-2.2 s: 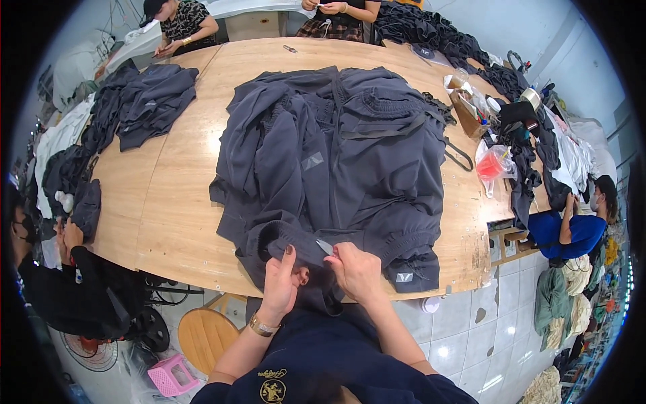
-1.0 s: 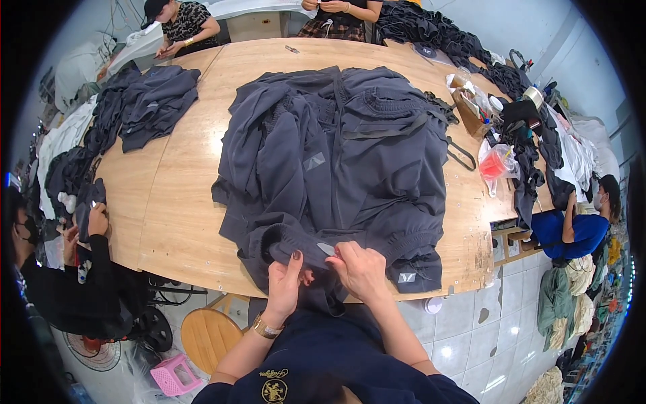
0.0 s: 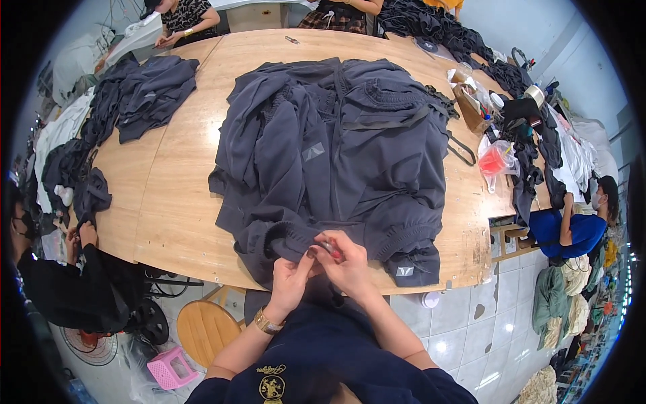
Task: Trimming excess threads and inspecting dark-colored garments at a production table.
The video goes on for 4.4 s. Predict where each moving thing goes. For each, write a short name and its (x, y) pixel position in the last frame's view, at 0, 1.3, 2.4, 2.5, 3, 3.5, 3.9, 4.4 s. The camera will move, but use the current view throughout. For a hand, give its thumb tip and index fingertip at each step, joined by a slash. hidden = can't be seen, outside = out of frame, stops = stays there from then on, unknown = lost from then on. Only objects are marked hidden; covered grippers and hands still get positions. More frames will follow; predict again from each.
dark gray shorts: (295, 250) (300, 253) (303, 253) (303, 253) (293, 252) (303, 250) (301, 250) (309, 244)
red-handled thread snips: (332, 251) (333, 250) (360, 223) (348, 240) (352, 229) (362, 218) (372, 206) (380, 213)
left hand: (307, 251)/(320, 247) (290, 239)/(308, 243) (278, 235)/(298, 242) (278, 234)/(296, 239) (302, 239)/(317, 245) (275, 241)/(260, 238) (228, 219)/(253, 213) (299, 266)/(300, 290)
right hand: (317, 249)/(323, 238) (327, 258)/(338, 253) (344, 233)/(343, 231) (333, 233)/(333, 227) (328, 236)/(334, 240) (349, 221)/(348, 229) (367, 210)/(358, 216) (370, 212)/(359, 215)

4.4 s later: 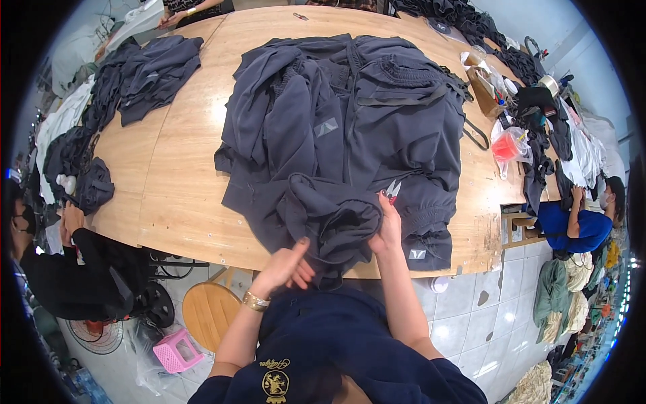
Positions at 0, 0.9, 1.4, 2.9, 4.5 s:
dark gray shorts: (318, 224) (318, 207) (303, 217) (311, 229) (314, 222)
red-handled thread snips: (392, 193) (376, 211) (350, 210) (346, 217) (363, 212)
left hand: (307, 247)/(308, 272) (268, 200)/(292, 184) (272, 212)/(298, 202) (318, 223)/(329, 214) (436, 335)/(444, 341)
right hand: (382, 192)/(371, 195) (363, 205)/(361, 199) (338, 215)/(333, 208) (337, 217)/(343, 212) (348, 214)/(348, 213)

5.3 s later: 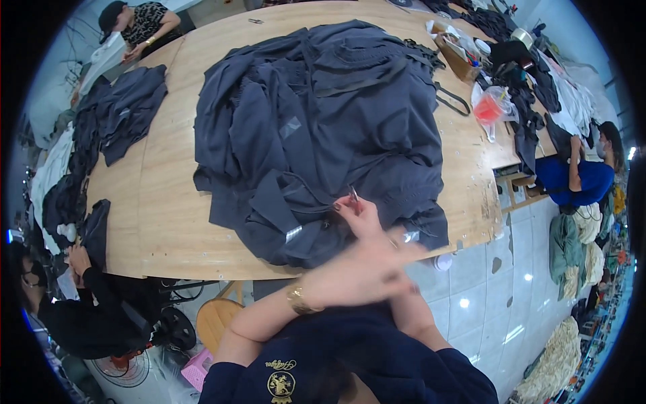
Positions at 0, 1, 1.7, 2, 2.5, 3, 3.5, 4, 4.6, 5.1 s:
dark gray shorts: (293, 220) (314, 224) (298, 221) (292, 224) (297, 228) (290, 229) (289, 236) (262, 229) (283, 198) (282, 208)
red-handled thread snips: (354, 199) (396, 182) (332, 189) (316, 185) (311, 189) (304, 233) (316, 231) (303, 243) (407, 153) (372, 125)
left hand: (401, 285)/(416, 254) (317, 199)/(327, 186) (274, 193)/(264, 177) (252, 194)/(252, 190) (271, 215)/(268, 217) (266, 221)/(269, 212) (279, 232)/(272, 214) (228, 202)/(218, 210) (194, 205)/(181, 206) (211, 170)/(200, 154)
right hand: (338, 207)/(337, 205) (379, 178)/(378, 189) (322, 192)/(326, 184) (309, 185)/(311, 179) (297, 189)/(307, 173) (302, 223)/(294, 212) (306, 223)/(303, 213) (292, 271)/(283, 260) (382, 146)/(395, 154) (355, 135)/(365, 130)

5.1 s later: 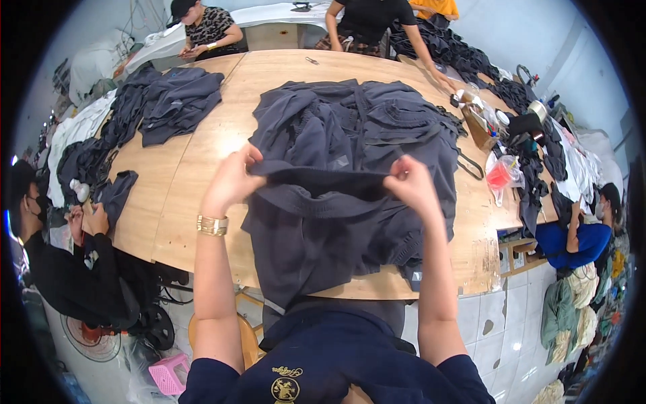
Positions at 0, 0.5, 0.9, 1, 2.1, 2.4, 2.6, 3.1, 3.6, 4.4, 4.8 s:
dark gray shorts: (318, 227) (321, 236) (325, 233) (326, 232) (323, 237) (325, 236) (323, 237) (327, 238) (323, 243) (329, 238) (331, 245)
red-handled thread snips: (403, 173) (349, 219) (376, 227) (387, 228) (375, 202) (394, 189) (405, 195) (389, 196) (385, 202) (391, 202) (386, 207)
left hand: (261, 180)/(254, 163) (320, 226)/(316, 226) (315, 227)/(312, 222) (319, 227)/(317, 222) (309, 209)/(311, 196) (320, 217)/(317, 204) (341, 203)/(339, 192) (360, 190)/(356, 192) (361, 183)/(348, 188) (355, 200)/(358, 187) (358, 209)/(357, 202)
right hand: (389, 179)/(397, 176) (348, 221)/(350, 211) (372, 221)/(373, 220) (383, 221)/(382, 221) (369, 196)/(374, 191) (377, 185)/(376, 188) (390, 190)/(385, 195) (373, 194)/(372, 197) (370, 200)/(378, 207) (379, 206)/(375, 206) (369, 212)/(370, 212)

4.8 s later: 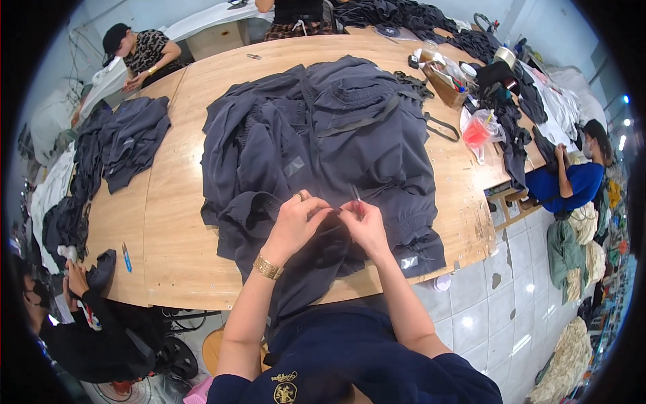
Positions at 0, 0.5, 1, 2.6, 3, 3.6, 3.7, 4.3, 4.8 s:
dark gray shorts: (308, 255) (313, 255) (308, 258) (307, 266) (308, 265) (310, 266) (309, 267) (279, 264) (290, 250)
red-handled thread snips: (357, 200) (345, 209) (349, 210) (340, 228) (338, 228) (336, 227) (334, 228) (312, 264) (353, 177)
left hand: (327, 211)/(324, 205) (317, 195)/(313, 197) (323, 228)/(316, 203) (314, 234)/(316, 215) (315, 236)/(316, 217) (317, 235)/(317, 216) (318, 234)/(316, 215) (223, 245)/(216, 235) (266, 265)/(252, 250)
right hand: (340, 211)/(342, 209) (339, 218)/(343, 208) (335, 220)/(328, 219) (336, 232)/(349, 231) (333, 233)/(348, 232) (330, 234)/(344, 232) (331, 232)/(344, 230) (302, 265)/(316, 256) (317, 210)/(338, 201)

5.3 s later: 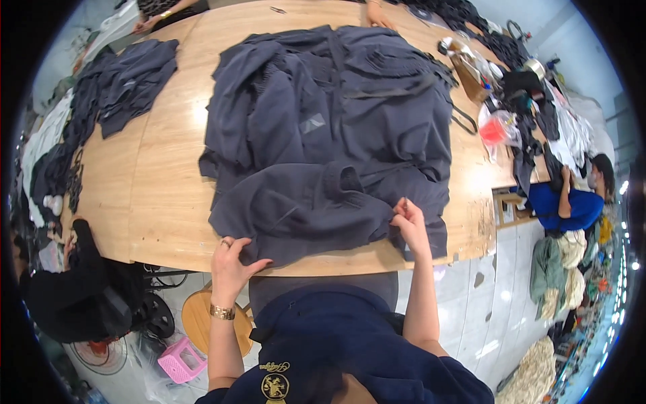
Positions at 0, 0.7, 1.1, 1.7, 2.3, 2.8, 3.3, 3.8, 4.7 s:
dark gray shorts: (303, 212) (301, 217) (289, 220) (288, 219) (301, 230) stops
red-handled thread snips: (405, 208) (393, 208) (388, 206) (382, 215) (325, 223) (319, 236) (319, 237) (319, 240) (324, 229)
left hand: (262, 258)/(246, 244) (263, 235)/(260, 226) (221, 238)/(207, 230) (282, 225)/(279, 216) (295, 242)/(302, 216) (295, 243)/(300, 214) (296, 243)/(303, 216) (296, 239)/(302, 216) (284, 231)/(281, 205)
right hand: (392, 218)/(402, 216) (385, 213)/(393, 215) (374, 207)/(391, 211) (358, 216)/(377, 217) (321, 232)/(331, 232) (318, 246)/(332, 241) (317, 248)/(331, 243) (315, 249)/(332, 244) (322, 242)/(335, 234)

